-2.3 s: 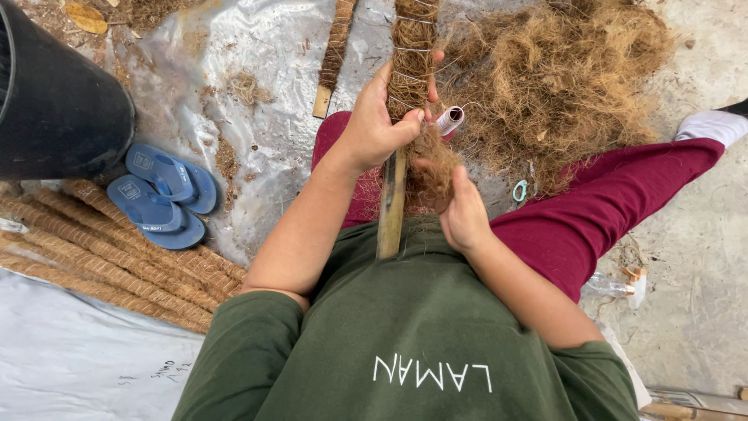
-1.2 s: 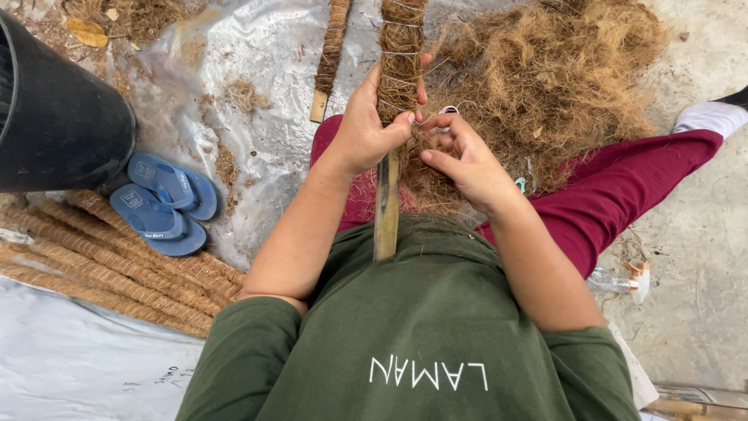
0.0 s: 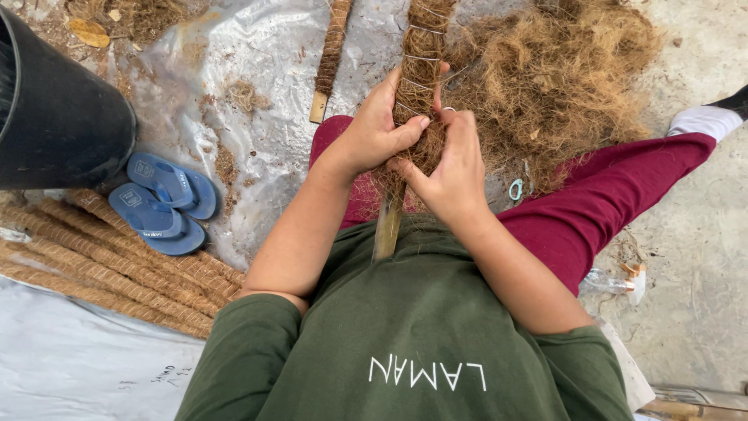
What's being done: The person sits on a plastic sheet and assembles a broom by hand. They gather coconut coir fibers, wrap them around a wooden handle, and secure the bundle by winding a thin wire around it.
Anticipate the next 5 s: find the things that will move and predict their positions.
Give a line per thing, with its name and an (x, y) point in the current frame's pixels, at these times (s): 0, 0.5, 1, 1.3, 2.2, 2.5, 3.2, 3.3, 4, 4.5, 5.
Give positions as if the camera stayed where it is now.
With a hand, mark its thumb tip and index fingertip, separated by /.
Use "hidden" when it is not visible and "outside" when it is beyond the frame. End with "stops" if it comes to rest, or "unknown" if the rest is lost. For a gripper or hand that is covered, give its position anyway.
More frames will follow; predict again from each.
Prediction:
coir-wrapped wooden pole: (418, 82) (413, 84) (417, 85) (419, 87) (430, 83) (436, 83) (456, 93) (456, 92) (471, 101) (479, 100) (486, 99)
handful of coconut coir fibers: (411, 161) (400, 173) (399, 171) (396, 173) (400, 172) (401, 165) (425, 182) (422, 184) (438, 174) (444, 188) (440, 184)
left hand: (423, 125)/(440, 64) (422, 120)/(432, 61) (423, 121)/(438, 64) (425, 121)/(442, 65) (428, 128)/(451, 73) (400, 102)/(401, 36) (431, 149)/(423, 110) (421, 143)/(428, 118) (450, 167)/(414, 107) (457, 150)/(458, 130) (438, 133)/(461, 157)
right hand: (393, 162)/(437, 119) (426, 178)/(421, 155) (407, 166)/(428, 139) (403, 160)/(411, 129) (405, 158)/(415, 116) (405, 158)/(424, 105) (422, 154)/(443, 111) (422, 157)/(440, 116) (444, 147)/(455, 136) (457, 147)/(465, 132) (450, 162)/(474, 129)

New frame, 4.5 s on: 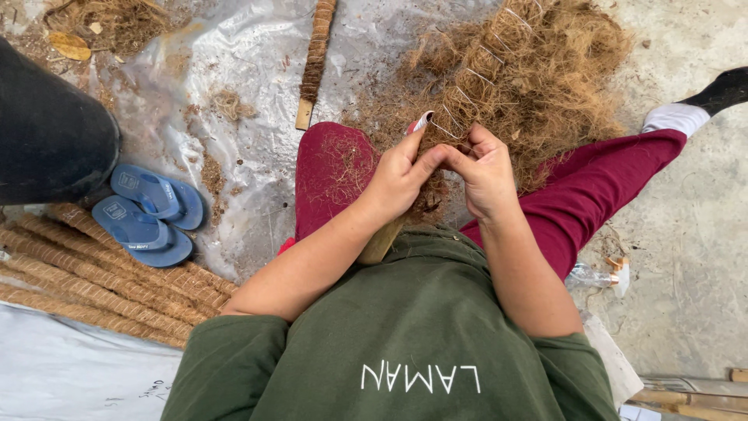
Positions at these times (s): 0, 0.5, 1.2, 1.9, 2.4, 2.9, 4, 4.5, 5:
coir-wrapped wooden pole: (460, 103) (467, 101) (419, 88) (434, 98) (442, 103) (452, 106) (448, 106) (446, 100) (449, 93)
handful of coconut coir fibers: (430, 189) (426, 186) (417, 172) (425, 176) (434, 164) (443, 161) (442, 157) (437, 146) (436, 147)
thin white wire: (444, 129) (445, 134) (417, 119) (428, 117) (435, 120) (449, 119) (445, 118) (439, 121) (436, 122)
left hand: (441, 152)/(442, 132) (422, 135)/(446, 159) (396, 124)/(423, 138) (413, 131)/(431, 140) (427, 134)/(446, 127) (443, 141)/(445, 132) (434, 134)/(451, 120) (433, 136)/(446, 129) (430, 138)/(444, 130)
right hand: (442, 149)/(449, 134) (435, 164)/(457, 131) (442, 188)/(449, 181) (432, 207)/(458, 182) (459, 170)/(471, 165) (445, 175)/(464, 158) (463, 168)/(468, 155) (440, 161)/(446, 148) (432, 163)/(433, 139)

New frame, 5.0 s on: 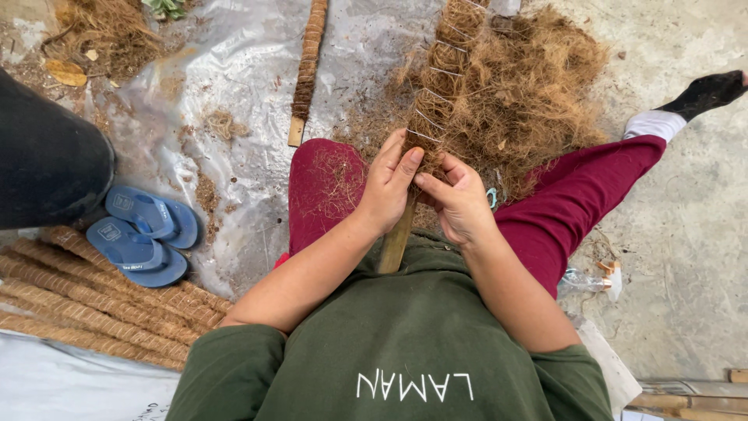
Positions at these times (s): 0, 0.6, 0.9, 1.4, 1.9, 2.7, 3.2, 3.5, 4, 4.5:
coir-wrapped wooden pole: (435, 108) (446, 111) (448, 112) (435, 114) (431, 115) (422, 100) (448, 115) (435, 110) (444, 117) (480, 133)
handful of coconut coir fibers: (425, 159) (432, 165) (418, 173) (419, 165) (417, 163) (403, 148) (408, 167) (401, 167) (408, 175) (423, 195)
thin white wire: (424, 136) (435, 140) (434, 140) (426, 141) (422, 138) (429, 142) (437, 182) (433, 187) (442, 180) (448, 184)
left hand: (419, 151)/(432, 143) (417, 150)/(421, 119) (418, 217)/(383, 154) (437, 162)/(433, 140) (441, 165)/(440, 145) (426, 154)/(423, 128) (422, 171)/(419, 160) (414, 165)/(406, 168) (409, 186)/(420, 160) (411, 182)/(427, 175)
right hand: (422, 175)/(422, 152) (420, 180)/(426, 151) (421, 181)/(427, 156) (420, 180)/(421, 165) (431, 193)/(426, 165) (442, 172)/(438, 169) (498, 222)/(470, 226) (483, 179)/(464, 189) (480, 176)/(467, 179) (427, 199)/(444, 187)

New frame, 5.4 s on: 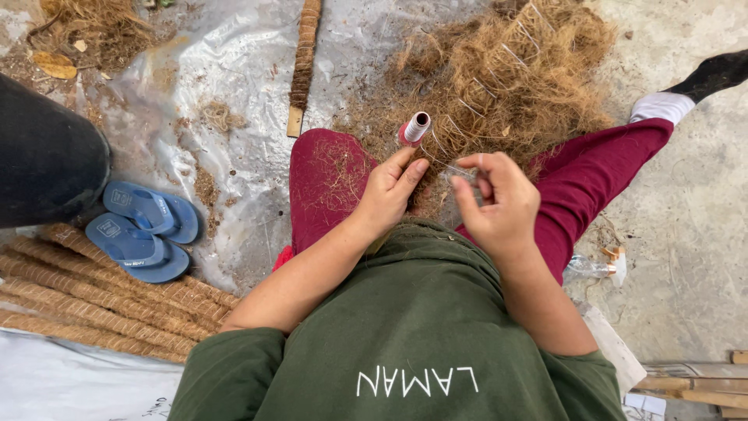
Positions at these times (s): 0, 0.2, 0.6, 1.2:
coir-wrapped wooden pole: (470, 112) (462, 109) (435, 101) (518, 109)
handful of coconut coir fibers: (425, 173) (422, 172) (408, 170) (433, 178)
thin white wire: (453, 170) (446, 164) (419, 165) (467, 153)
left hand: (423, 162)/(432, 157) (420, 162)/(427, 157) (403, 148)/(412, 149) (417, 173)/(423, 204)
right hand: (454, 174)/(464, 163) (453, 174)/(469, 170) (433, 192)/(452, 207) (441, 190)/(437, 171)

